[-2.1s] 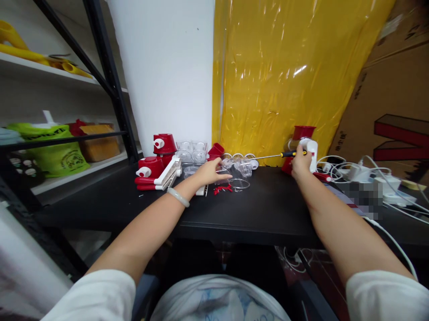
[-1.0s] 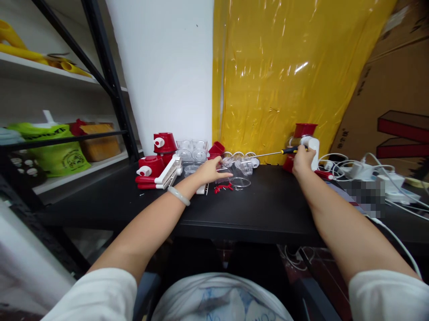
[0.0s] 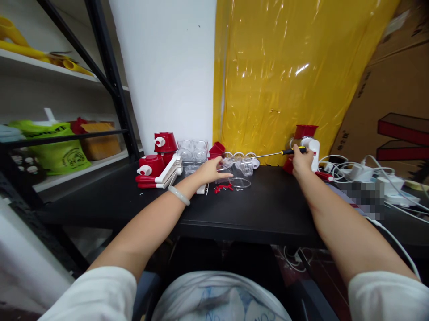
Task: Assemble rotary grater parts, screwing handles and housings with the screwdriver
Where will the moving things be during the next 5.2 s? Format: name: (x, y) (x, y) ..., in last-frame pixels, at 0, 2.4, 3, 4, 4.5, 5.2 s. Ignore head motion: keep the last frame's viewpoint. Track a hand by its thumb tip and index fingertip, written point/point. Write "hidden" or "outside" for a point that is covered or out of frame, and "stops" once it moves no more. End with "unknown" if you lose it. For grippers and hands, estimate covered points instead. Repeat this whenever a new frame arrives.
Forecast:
right hand: (295, 145)/(301, 147) (294, 156)/(294, 154) (289, 156)/(290, 157) (292, 153)/(293, 155) (293, 153)/(294, 154) unknown

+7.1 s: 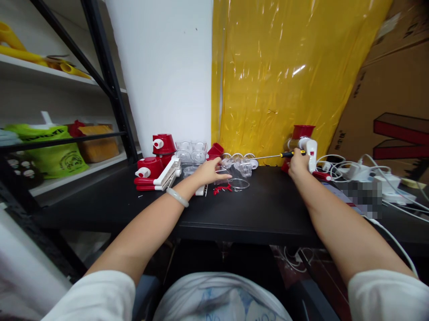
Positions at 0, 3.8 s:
right hand: (296, 150)/(297, 150) (304, 145)/(299, 152)

